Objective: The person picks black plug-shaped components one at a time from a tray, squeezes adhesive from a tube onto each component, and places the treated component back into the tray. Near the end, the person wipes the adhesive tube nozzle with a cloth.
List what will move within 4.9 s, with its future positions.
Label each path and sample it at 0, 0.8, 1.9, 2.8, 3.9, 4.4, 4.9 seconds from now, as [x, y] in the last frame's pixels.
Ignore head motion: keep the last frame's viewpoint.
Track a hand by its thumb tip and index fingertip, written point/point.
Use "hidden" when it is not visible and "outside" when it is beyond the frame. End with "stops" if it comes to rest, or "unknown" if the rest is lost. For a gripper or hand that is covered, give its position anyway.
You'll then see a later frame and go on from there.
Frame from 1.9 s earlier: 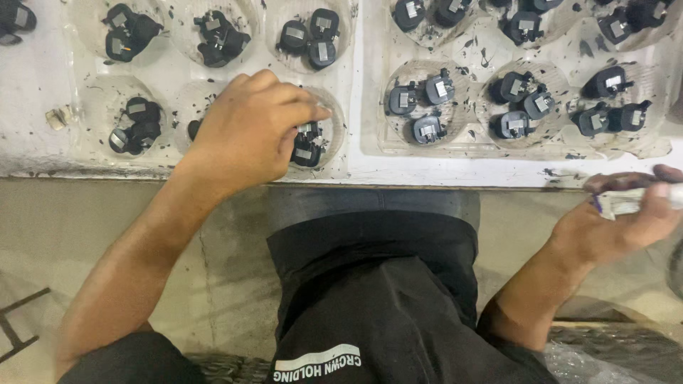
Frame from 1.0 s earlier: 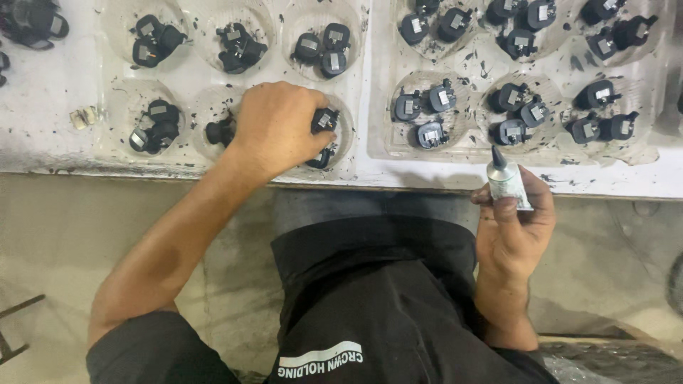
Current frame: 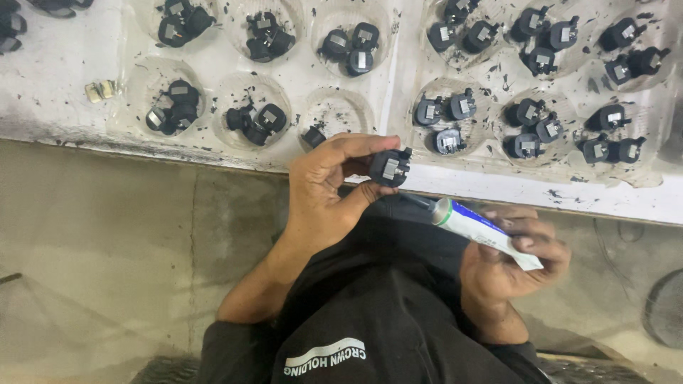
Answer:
white and blue adhesive tube: [475, 227] [478, 228] [472, 226] [480, 224] [609, 212] [556, 203] [542, 211]
black plug-shaped component: [390, 167] [400, 174] [400, 169] [412, 185] [337, 105] stops
black plug-shaped component: [313, 138] [313, 138] [313, 138] [313, 138] [313, 138] [314, 123] [348, 177]
left hand: [391, 182]/[391, 142] [398, 193]/[406, 143] [405, 187]/[404, 145] [400, 199]/[416, 163] [317, 105]/[332, 90] [327, 132]/[321, 102] [351, 201]/[325, 169]
right hand: [485, 243]/[523, 243] [489, 234]/[533, 251] [481, 237]/[525, 252] [488, 235]/[529, 251] [622, 233]/[636, 224] [583, 223]/[591, 208] [555, 228]/[578, 216]

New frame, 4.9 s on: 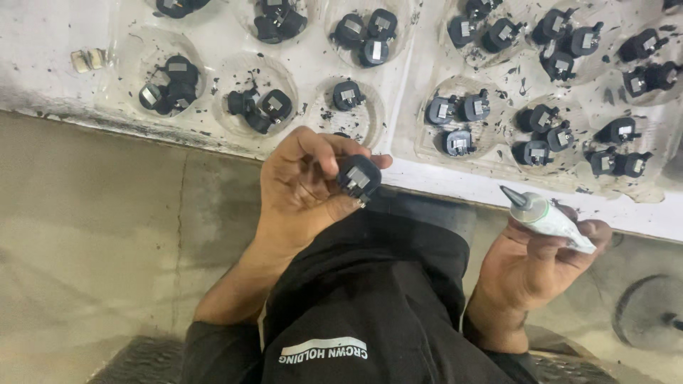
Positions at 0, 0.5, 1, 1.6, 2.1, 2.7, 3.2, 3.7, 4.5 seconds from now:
white and blue adhesive tube: [546, 221] [510, 256] [479, 251] [477, 250] [478, 243] [485, 240] [484, 237] [511, 234] [518, 225]
black plug-shaped component: [359, 176] [398, 190] [406, 189] [406, 187] [404, 185] [417, 197] [411, 195] [313, 117] hidden
left hand: [360, 202]/[335, 166] [407, 207]/[405, 167] [405, 204]/[411, 162] [405, 206]/[413, 160] [410, 208]/[411, 160] [407, 214]/[422, 177] [401, 211]/[414, 174] [322, 128]/[310, 99] [356, 142]/[327, 129]
right hand: [559, 239]/[581, 227] [519, 271]/[567, 277] [492, 257]/[529, 279] [478, 269]/[528, 283] [488, 248]/[524, 272] [495, 245]/[534, 272] [492, 247]/[535, 269] [514, 251]/[557, 266] [527, 244]/[564, 259]

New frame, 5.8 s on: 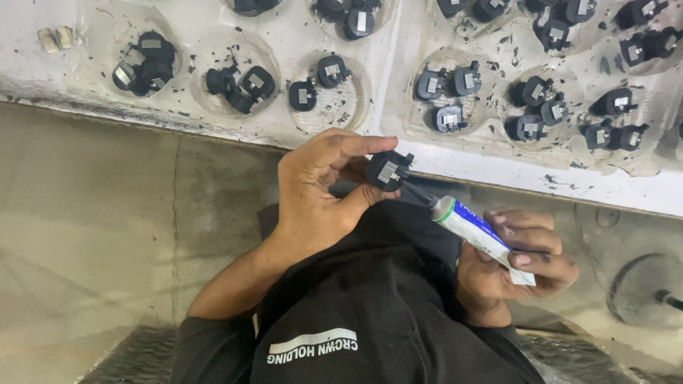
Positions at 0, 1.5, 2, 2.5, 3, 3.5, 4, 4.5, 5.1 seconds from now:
white and blue adhesive tube: [473, 229] [485, 230] [478, 223] [487, 221] [522, 215] [538, 208] [563, 182] [478, 226] [479, 229]
black plug-shaped component: [387, 171] [410, 188] [404, 181] [389, 174] [338, 118] stops
black plug-shaped component: [332, 6] hidden hidden hidden hidden hidden [342, 22] [384, 168] [393, 166]
left hand: [393, 183]/[392, 143] [405, 209]/[412, 165] [396, 198]/[409, 162] [391, 189]/[394, 146] [328, 130]/[338, 103] unknown
right hand: [484, 242]/[526, 254] [502, 244]/[537, 260] [485, 238]/[525, 255] [509, 229]/[542, 249] [528, 232]/[573, 252] [553, 226]/[589, 235] [568, 208]/[596, 198] [497, 248]/[536, 253] [492, 247]/[533, 259]

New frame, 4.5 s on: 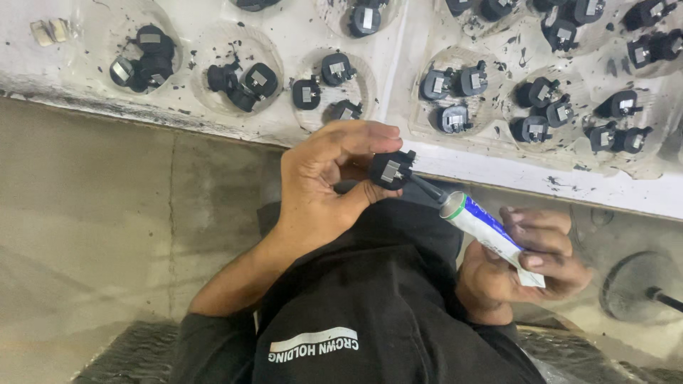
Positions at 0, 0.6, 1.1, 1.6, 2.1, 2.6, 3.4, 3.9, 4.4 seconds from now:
white and blue adhesive tube: [482, 228] [483, 232] [474, 231] [477, 233] [504, 226] [486, 229] [536, 220] [541, 211] [543, 216]
black plug-shaped component: [391, 171] [400, 169] [400, 168] [399, 164] [413, 181] [414, 184] outside hidden hidden
left hand: [395, 182]/[392, 142] [400, 185]/[400, 144] [400, 187]/[404, 139] [399, 185]/[402, 136] [409, 199]/[416, 158] [402, 201]/[414, 163] [343, 17]/outside unknown
right hand: [501, 251]/[540, 256] [496, 249]/[537, 262] [489, 231]/[527, 262] [459, 264]/[522, 266] [510, 236]/[549, 264] [512, 227]/[541, 262] [548, 233]/[589, 261] [549, 226]/[590, 248] [558, 237]/[593, 253]

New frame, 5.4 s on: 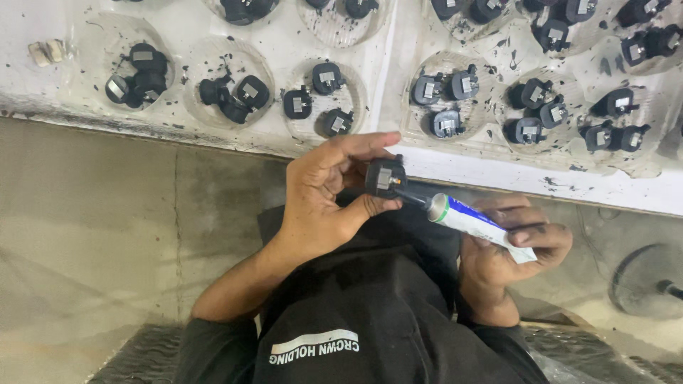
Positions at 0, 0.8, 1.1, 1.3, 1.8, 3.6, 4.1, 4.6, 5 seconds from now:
white and blue adhesive tube: [470, 221] [460, 224] [460, 225] [460, 226] [476, 229] [513, 215] [509, 215] [550, 222] [489, 201]
black plug-shaped component: [385, 178] [384, 168] [382, 165] [382, 164] [401, 183] [337, 24] [338, 34] stops
black plug-shaped component: [361, 6] [361, 6] hidden hidden hidden hidden hidden hidden [377, 153]
left hand: [397, 200]/[392, 145] [384, 186]/[384, 139] [383, 184]/[381, 137] [383, 183]/[381, 139] [396, 199]/[405, 159] [356, 37]/[321, 33] unknown
right hand: [477, 232]/[524, 231] [466, 243]/[508, 252] [466, 244]/[511, 255] [466, 250]/[511, 257] [493, 244]/[529, 260] [511, 229]/[558, 247] [510, 229]/[554, 249] [554, 237]/[593, 243] [492, 212]/[530, 216]

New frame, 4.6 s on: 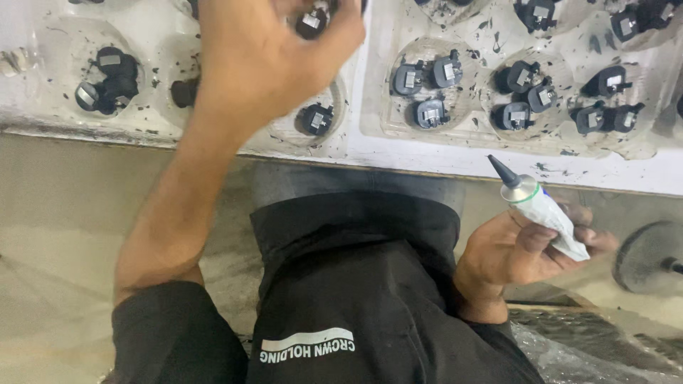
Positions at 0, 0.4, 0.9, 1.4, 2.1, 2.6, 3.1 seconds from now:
white and blue adhesive tube: [541, 210] [478, 191] [466, 208] [457, 208] [456, 208] [478, 212] [469, 211]
black plug-shaped component: hidden [358, 150] [374, 151] [377, 153] [375, 150] [389, 164] [396, 173]
left hand: [352, 44]/[342, 14] [379, 168]/[366, 108] [372, 164]/[370, 120] [377, 171]/[377, 124] [375, 169]/[372, 124] [387, 185]/[388, 144] [386, 190]/[399, 154]
right hand: [545, 226]/[585, 229] [481, 202]/[520, 205] [469, 219]/[516, 231] [473, 210]/[509, 236] [471, 205]/[509, 234] [495, 211]/[529, 237] [481, 211]/[523, 241]

